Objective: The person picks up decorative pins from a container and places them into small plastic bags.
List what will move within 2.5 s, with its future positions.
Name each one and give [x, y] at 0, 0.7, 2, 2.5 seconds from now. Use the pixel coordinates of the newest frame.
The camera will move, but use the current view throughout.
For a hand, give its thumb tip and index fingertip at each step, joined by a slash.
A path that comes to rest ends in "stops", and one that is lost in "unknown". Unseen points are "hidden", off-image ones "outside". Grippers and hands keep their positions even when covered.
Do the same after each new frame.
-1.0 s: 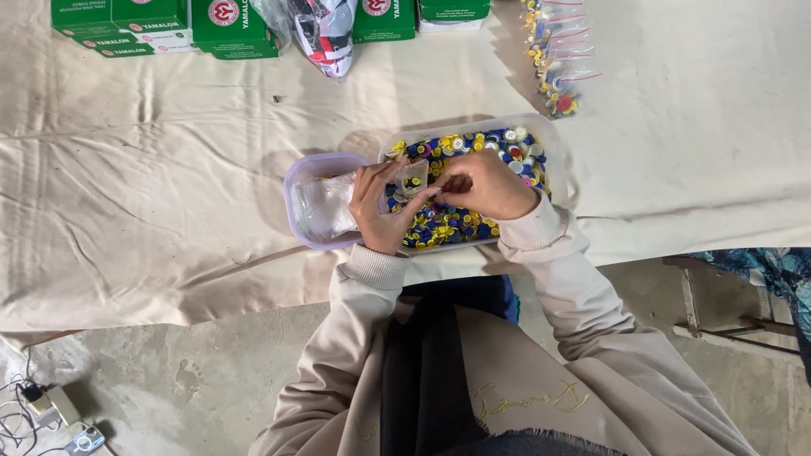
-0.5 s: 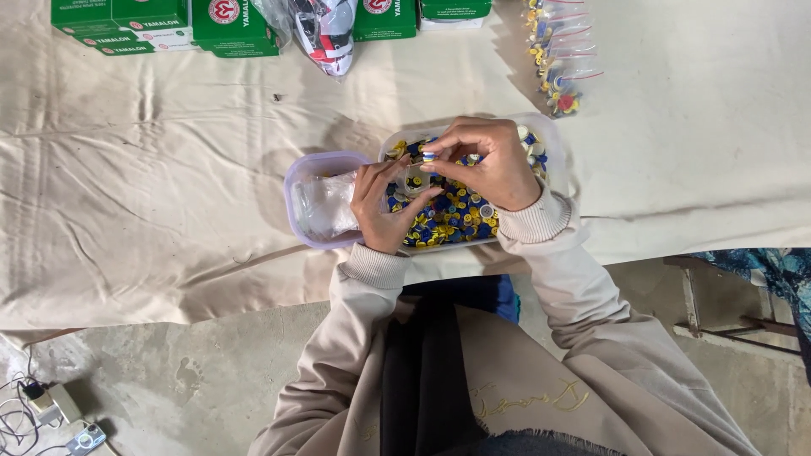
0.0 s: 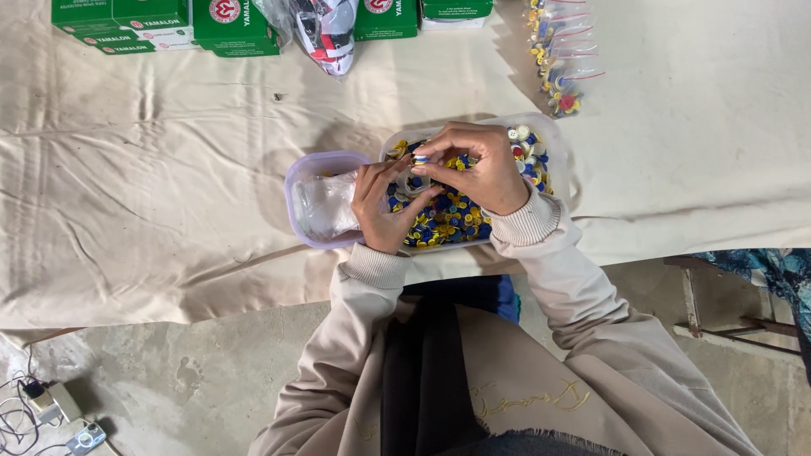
right hand: [416, 165]/[414, 151] [426, 157]/[413, 155] [446, 184]/[444, 179] [417, 167]/[417, 158]

